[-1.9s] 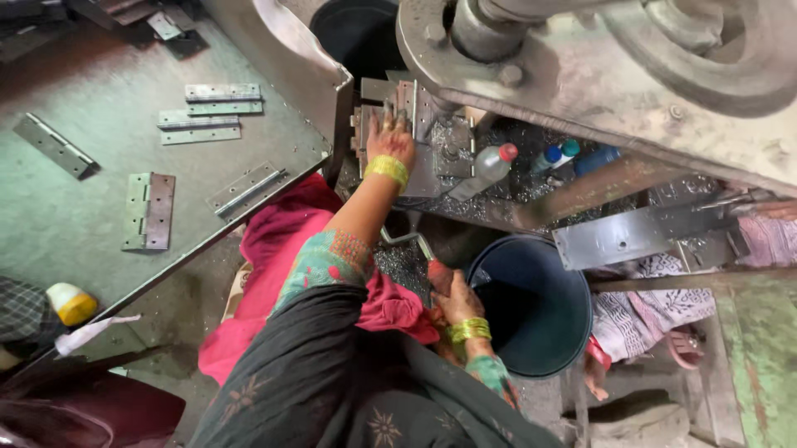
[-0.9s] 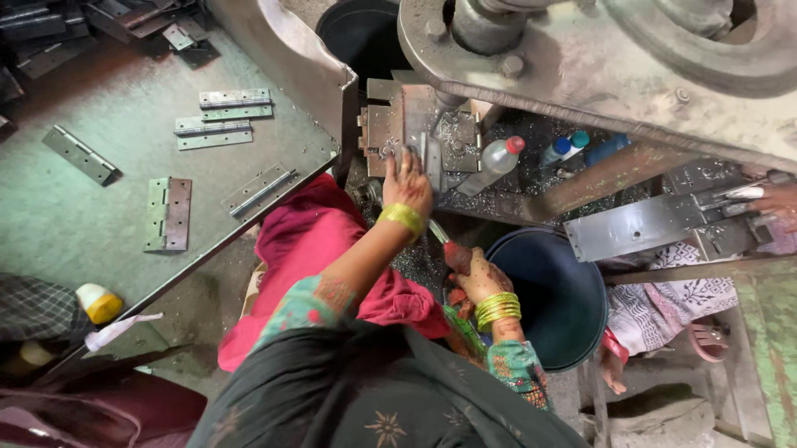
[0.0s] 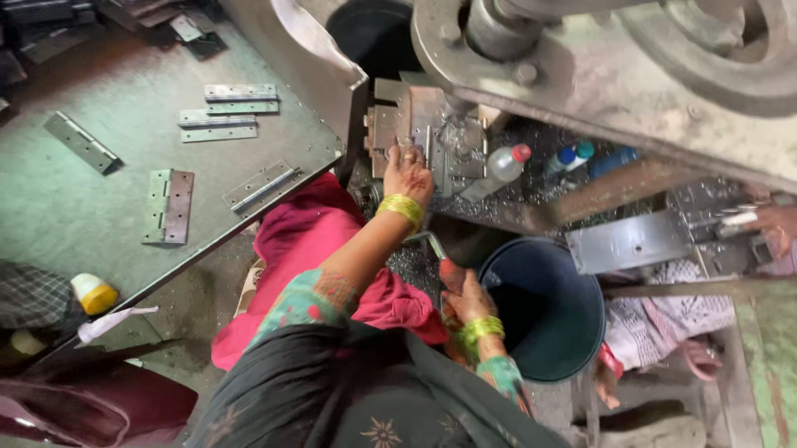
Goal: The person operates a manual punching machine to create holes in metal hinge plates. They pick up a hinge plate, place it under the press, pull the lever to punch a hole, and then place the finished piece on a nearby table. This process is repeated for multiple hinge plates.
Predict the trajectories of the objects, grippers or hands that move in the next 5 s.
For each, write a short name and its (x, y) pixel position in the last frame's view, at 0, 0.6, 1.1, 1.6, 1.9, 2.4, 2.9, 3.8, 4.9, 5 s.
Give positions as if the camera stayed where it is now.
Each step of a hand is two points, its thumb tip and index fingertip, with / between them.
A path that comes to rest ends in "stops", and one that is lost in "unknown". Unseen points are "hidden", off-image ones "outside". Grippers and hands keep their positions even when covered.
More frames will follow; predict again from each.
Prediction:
steel butt hinge: (427, 146) (429, 119) (425, 107) stops
steel butt hinge: (261, 189) (261, 189) (261, 189) (261, 189) (275, 174) (285, 176) (283, 175) (341, 158) (426, 150) (425, 136)
left hand: (428, 176)/(422, 166) (427, 163)/(419, 161) (423, 140)/(419, 119) (286, 173)/(282, 149) (274, 193)/(257, 152) (277, 188)/(269, 171) (282, 190)/(263, 164) (324, 165)/(332, 145) (422, 170)/(415, 159) (423, 163)/(416, 146)

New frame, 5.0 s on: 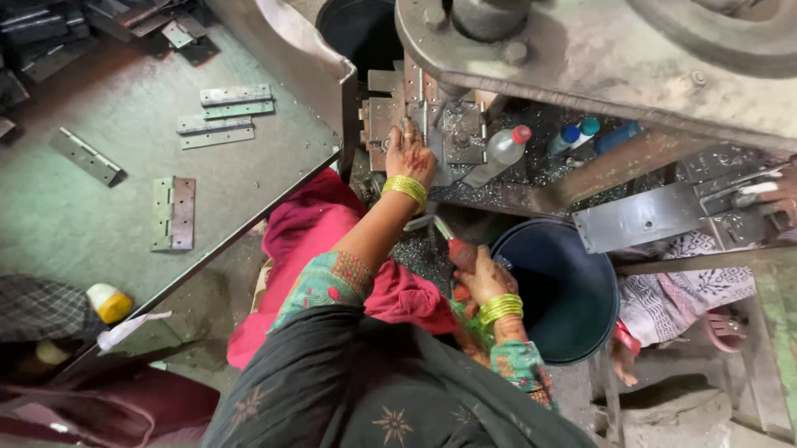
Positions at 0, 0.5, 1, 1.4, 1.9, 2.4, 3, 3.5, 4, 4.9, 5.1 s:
steel butt hinge: (423, 124) (423, 135) (424, 116) (421, 103) (420, 113) (439, 127) (425, 144) (422, 126) (423, 111) (420, 98) (421, 96)
left hand: (423, 152)/(414, 136) (427, 174)/(413, 172) (422, 154)/(415, 152) (417, 138)/(413, 125) (415, 153)/(415, 128) (448, 157)/(451, 147) (421, 171)/(421, 149) (420, 165)/(414, 153) (422, 151)/(419, 144) (384, 100)/(407, 77) (415, 127)/(407, 112)
right hand: (456, 283)/(478, 263) (461, 277)/(479, 257) (458, 283)/(466, 271) (453, 285)/(471, 264) (455, 282)/(473, 261) (447, 277)/(471, 254) (446, 283)/(468, 257) (443, 281)/(466, 258) (443, 279)/(469, 255) (445, 282)/(470, 256) (440, 278)/(464, 252)

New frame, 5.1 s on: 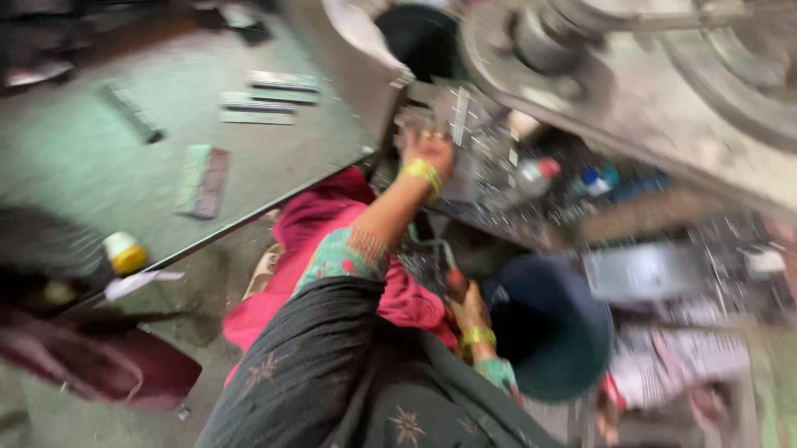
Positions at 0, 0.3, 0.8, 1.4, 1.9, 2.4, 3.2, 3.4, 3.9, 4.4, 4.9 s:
steel butt hinge: (203, 182) (203, 182) (266, 181) (447, 182) (456, 161) (457, 156) (459, 128) (459, 128) (459, 119) (484, 155) (456, 173)
left hand: (446, 143)/(441, 128) (265, 162)/(248, 145) (260, 154)/(244, 138) (431, 205)/(446, 188) (446, 192)/(444, 168) (442, 190)/(442, 167) (450, 163)/(447, 151) (445, 161)/(444, 145) (446, 146)/(447, 131) (462, 190)/(472, 180) (441, 198)/(441, 181)
right hand: (442, 294)/(469, 273) (455, 297)/(477, 279) (457, 299)/(479, 282) (447, 297)/(471, 283) (447, 297)/(471, 283) (443, 296)/(467, 280) (453, 302)/(474, 287) (444, 298)/(471, 281) (445, 299)/(468, 282) (450, 296)/(476, 278) (460, 295)/(481, 276)

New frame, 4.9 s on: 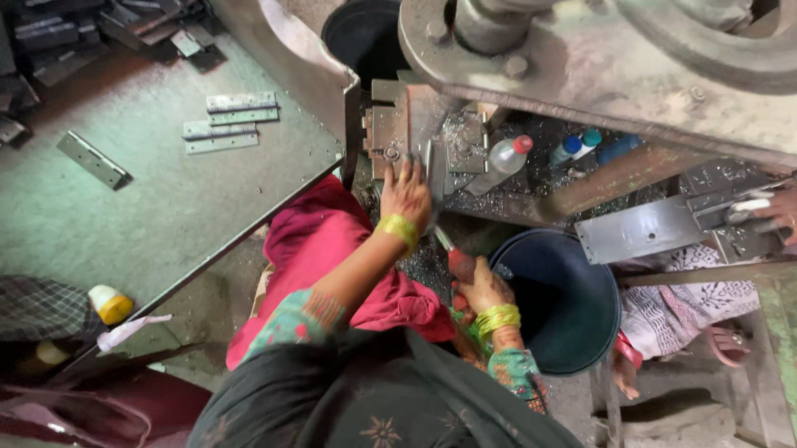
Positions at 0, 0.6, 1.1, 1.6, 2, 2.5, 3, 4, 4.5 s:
metal crank lever with red handle: (445, 240) (445, 241) (442, 244) (440, 250) (438, 249) (439, 251) (426, 238) (450, 241) (434, 248)
steel butt hinge: (430, 165) (428, 152) (425, 137) (425, 134) (426, 119) (421, 107) stops
steel butt hinge: (92, 159) (92, 159) (92, 159) (92, 159) (92, 159) (92, 159) (92, 159) (143, 155) (267, 185)
left hand: (422, 192)/(420, 175) (424, 188)/(420, 165) (428, 168)/(420, 155) (423, 169)/(417, 164) (422, 152)/(419, 138) (420, 140)/(418, 124) (394, 258)/(417, 240) (150, 175)/(136, 152) (269, 209)/(264, 194)
right hand: (456, 286)/(476, 263) (456, 290)/(471, 274) (454, 287)/(474, 264) (442, 288)/(464, 264) (445, 290)/(468, 267) (442, 287)/(464, 264) (427, 271)/(440, 242) (474, 268)/(484, 248) (375, 255)/(378, 229)

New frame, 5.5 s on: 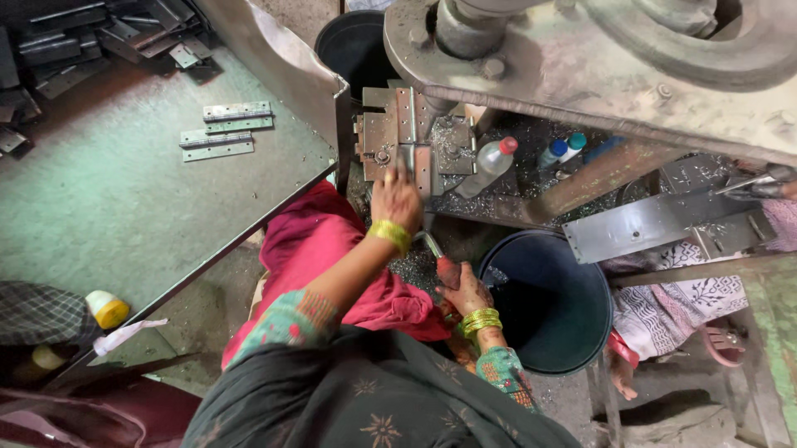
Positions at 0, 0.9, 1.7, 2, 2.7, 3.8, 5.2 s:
steel butt hinge: (415, 171) (419, 159) (417, 127) (413, 121) (419, 153) (420, 184) (414, 126)
left hand: (410, 196)/(411, 181) (414, 190)/(414, 177) (419, 162)/(416, 154) (407, 155)/(405, 141) (414, 204)/(419, 189) (416, 209)/(411, 189) (417, 160)/(412, 144)

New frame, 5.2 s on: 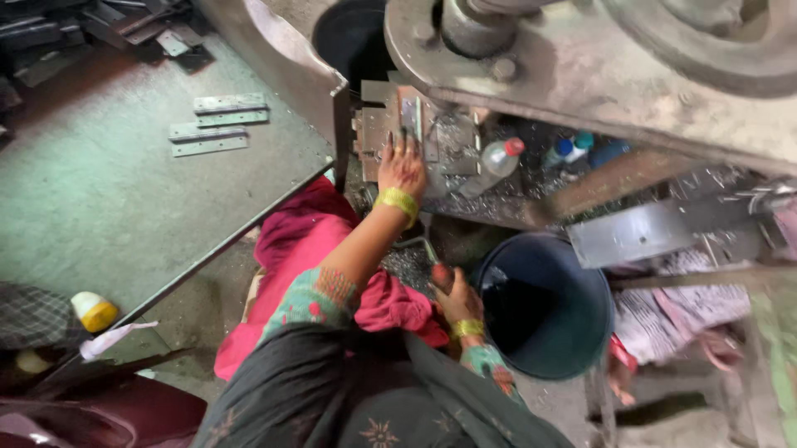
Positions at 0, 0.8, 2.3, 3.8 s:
steel butt hinge: (230, 109) (230, 109) (261, 163) (419, 159)
steel butt hinge: (208, 139) (208, 139) (272, 191) (261, 191)
left hand: (418, 158)/(413, 140) (345, 174)/(342, 157) (262, 179)/(256, 162) (415, 188)/(416, 166)

